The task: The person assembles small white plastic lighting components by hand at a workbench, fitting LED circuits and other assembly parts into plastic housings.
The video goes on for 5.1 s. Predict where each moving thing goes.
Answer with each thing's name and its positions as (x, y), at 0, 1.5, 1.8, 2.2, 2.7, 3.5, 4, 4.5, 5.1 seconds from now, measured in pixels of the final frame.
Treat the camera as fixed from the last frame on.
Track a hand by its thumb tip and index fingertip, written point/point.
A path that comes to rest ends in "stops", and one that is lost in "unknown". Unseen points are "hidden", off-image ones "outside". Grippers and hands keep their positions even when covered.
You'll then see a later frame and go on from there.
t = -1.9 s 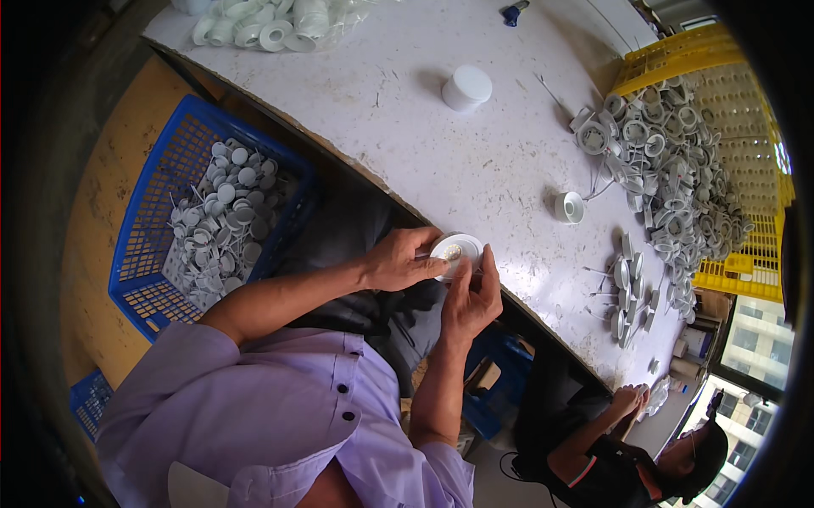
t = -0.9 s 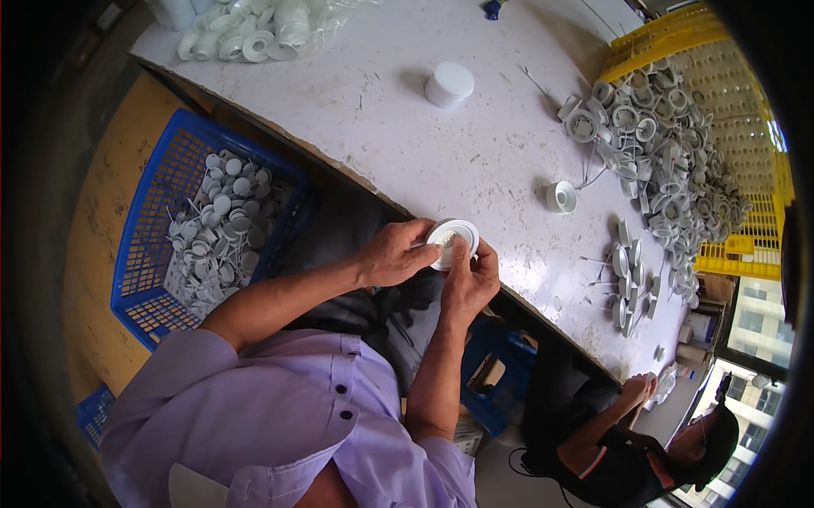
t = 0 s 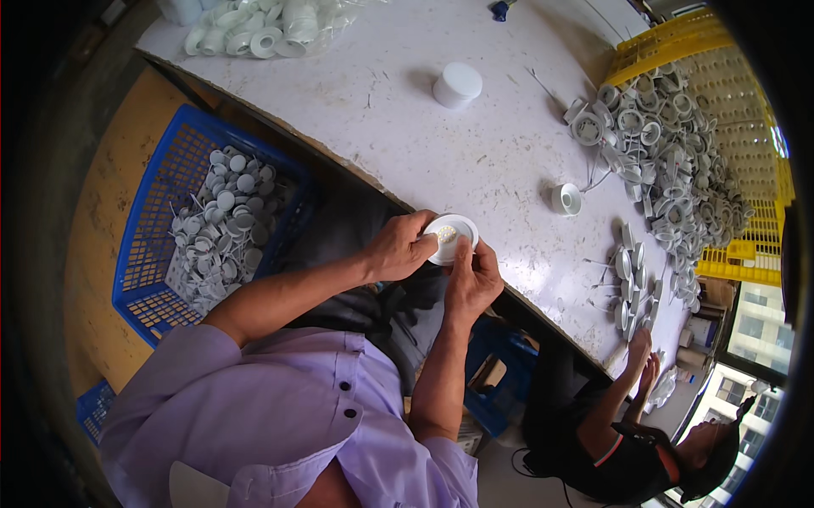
white round lamp housing with wire: (450, 239) (669, 285) (658, 259) (649, 256) stops
white round lamp housing with wire: hidden hidden hidden hidden (694, 276) (497, 256) (478, 259) (463, 263) (463, 249)
left hand: (432, 237)/(444, 226) (456, 263)/(461, 261) (453, 266)/(458, 263) (458, 267)/(462, 265) (463, 269)/(469, 267) (470, 265)/(481, 268) (455, 272)/(465, 263) (441, 267)/(452, 266) (447, 254)/(446, 261)
right hand: (465, 241)/(467, 235) (670, 275)/(675, 289) (648, 257)/(658, 267) (652, 238)/(672, 244) (684, 262)/(704, 276) (481, 290)/(522, 220) (458, 286)/(511, 229) (447, 291)/(487, 236) (446, 279)/(501, 229)

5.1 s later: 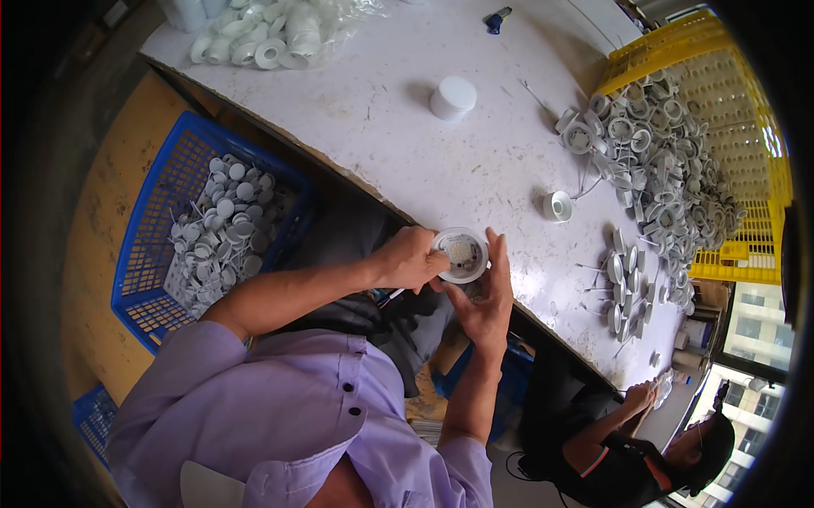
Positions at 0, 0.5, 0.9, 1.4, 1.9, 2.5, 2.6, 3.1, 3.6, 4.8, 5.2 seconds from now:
white round lamp housing with wire: (459, 255) (466, 247) (459, 239) (461, 250) (470, 247) (463, 253) (462, 252) (462, 257) (454, 256) (571, 264) (641, 236)
white plastic reflector cone: hidden hidden (558, 206) (564, 208) (527, 236) (472, 256) (470, 256) (462, 255) (454, 255) (573, 265) (641, 236)
left hand: (444, 261)/(442, 267) (450, 254)/(447, 256) (448, 244)/(447, 245) (451, 255)/(449, 256) (458, 254)/(455, 254) (455, 261)/(455, 255) (454, 258)/(455, 254) (450, 260)/(450, 254) (434, 254)/(441, 244) (475, 284)/(478, 271) (470, 281)/(476, 277)
right hand: (443, 284)/(495, 236) (476, 250)/(477, 239) (552, 222)/(582, 220) (550, 210)/(578, 203) (507, 252)/(544, 220) (451, 281)/(480, 236) (449, 281)/(480, 236) (473, 259)/(480, 243) (464, 257)/(472, 240) (554, 280)/(591, 256) (634, 234)/(644, 242)

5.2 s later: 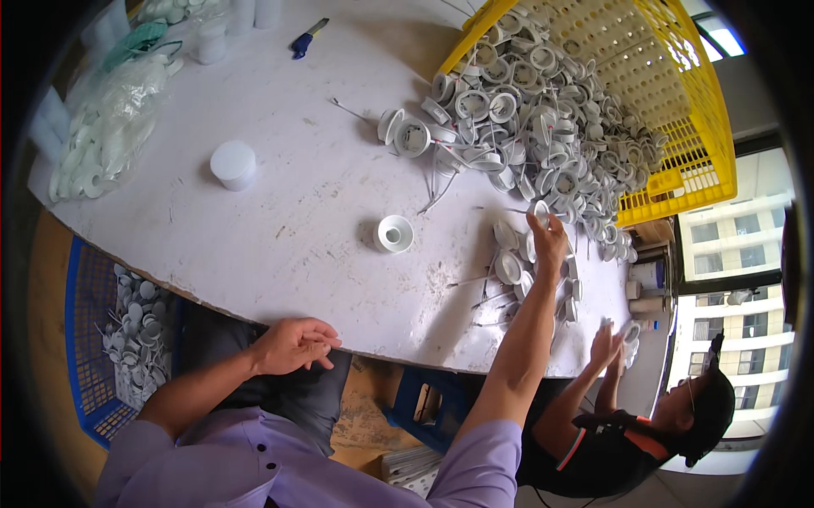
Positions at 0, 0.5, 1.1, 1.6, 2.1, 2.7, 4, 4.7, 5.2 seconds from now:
white round lamp housing with wire: (541, 215) (539, 225) (522, 222) stops
white round lamp housing with wire: hidden hidden (587, 199) (538, 216) (284, 329) (270, 331) (282, 328) (283, 321) (279, 331)
white plastic reflector cone: (394, 234) (394, 234) (394, 234) (394, 234) (394, 234) (394, 234) (422, 228) (346, 298) (287, 324)
left hand: (323, 348)/(333, 339) (323, 359)/(335, 350) (322, 361)/(335, 352) (324, 354)/(336, 313) (255, 373)/(281, 328) (253, 340)/(277, 313) (269, 336)/(280, 334) (274, 337)/(281, 319) (269, 345)/(277, 322)
right hand: (529, 217)/(549, 218) (545, 229)/(556, 226) (586, 209)/(582, 212) (549, 233)/(544, 227) (294, 359)/(329, 292) (261, 357)/(284, 314) (399, 233)/(434, 214) (327, 329)/(345, 275) (282, 355)/(301, 299)

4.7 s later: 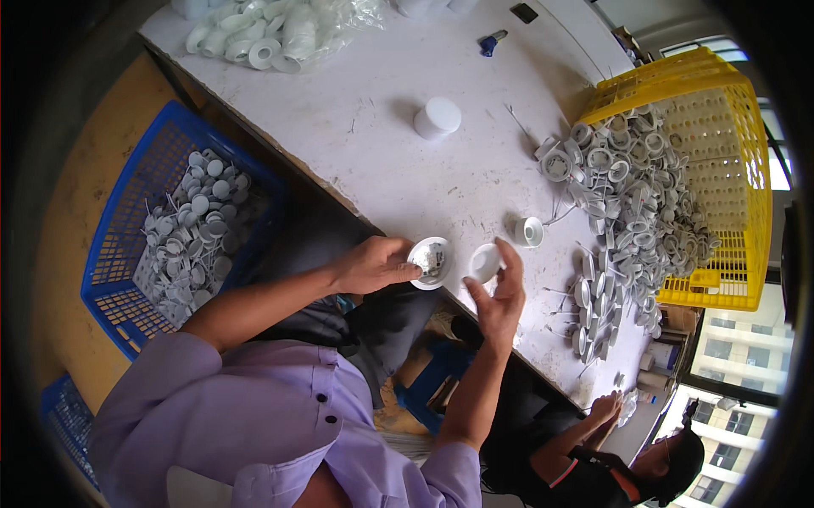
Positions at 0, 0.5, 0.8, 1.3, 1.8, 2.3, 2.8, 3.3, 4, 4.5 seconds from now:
white round lamp housing with wire: (430, 262) (426, 268) (425, 271) (430, 276) (429, 278) (430, 278) (437, 281) (517, 311) (569, 363) (572, 361)
white plastic reflector cone: (485, 263) (429, 266) (425, 271) (430, 276) (429, 279) (430, 278) (438, 282) (523, 312) (572, 363) (581, 354)
left hand: (421, 271)/(421, 260) (416, 277)/(420, 261) (410, 270)/(418, 259) (412, 273)/(419, 261) (416, 277)/(420, 270) (413, 273)/(418, 263) (428, 286)/(430, 274) (466, 313)/(472, 303) (456, 306)/(460, 306) (451, 312)/(455, 312)
right hand: (463, 282)/(498, 243) (421, 290)/(457, 249) (434, 275)/(438, 258) (440, 277)/(446, 265) (438, 282)/(449, 269) (438, 282)/(450, 270) (420, 303)/(469, 264) (504, 318)/(539, 299) (565, 357)/(573, 364) (572, 259)/(593, 254)

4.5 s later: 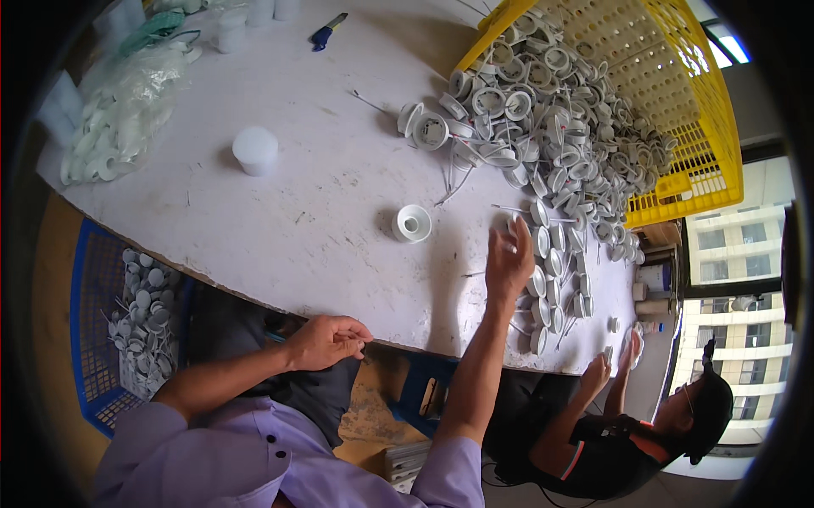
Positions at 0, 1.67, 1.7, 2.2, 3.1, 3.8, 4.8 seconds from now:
white round lamp housing with wire: hidden (299, 315) (304, 314) (299, 324) (286, 301) (299, 320) (305, 320)
white plastic reflector cone: (412, 224) (412, 224) (412, 224) (412, 224) (412, 224) (440, 222) (304, 320)
left hand: (359, 344)/(367, 341) (295, 346)/(307, 304) (293, 343)/(306, 302) (287, 329)/(306, 301) (272, 314)/(291, 299) (284, 329)/(295, 320) (292, 329)/(300, 313)
right hand: (496, 233)/(520, 218) (300, 355)/(342, 319) (300, 353)/(356, 305) (292, 344)/(320, 316) (366, 289)/(396, 255) (428, 235)/(457, 212) (319, 316)/(326, 290)

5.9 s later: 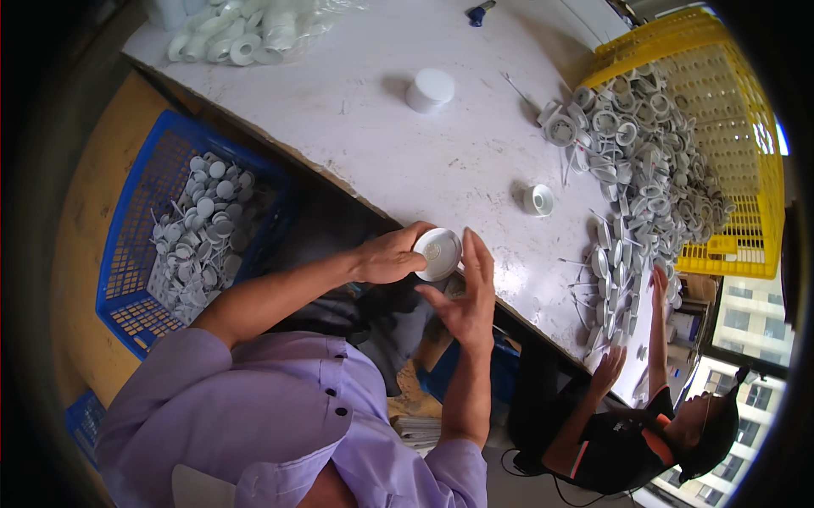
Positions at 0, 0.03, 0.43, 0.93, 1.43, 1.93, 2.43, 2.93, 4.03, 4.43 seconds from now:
white round lamp housing with wire: (436, 254) (441, 257) (566, 280) (587, 292) stops
white round lamp housing with wire: (561, 130) (561, 130) (561, 130) (561, 130) (561, 130) (561, 130) (554, 130) (597, 123) (413, 235) (417, 237)
white plastic reflector cone: (436, 254) (441, 257) (568, 280) (587, 292) stops
left hand: (421, 263)/(441, 233) (426, 266)/(446, 236) (465, 284)/(473, 268) (444, 300)/(456, 294) (426, 305)/(437, 299) (406, 290)/(417, 283) (402, 284)/(412, 278) (450, 231)/(459, 193) (405, 246)/(434, 226) (406, 245)/(435, 230)
right hand: (427, 282)/(472, 231) (427, 282)/(471, 231) (557, 282)/(584, 277) (576, 289)/(594, 294) (594, 285)/(610, 283) (559, 159)/(578, 153) (548, 149)/(566, 119) (560, 128)/(618, 126) (404, 252)/(445, 210) (401, 255)/(449, 214)

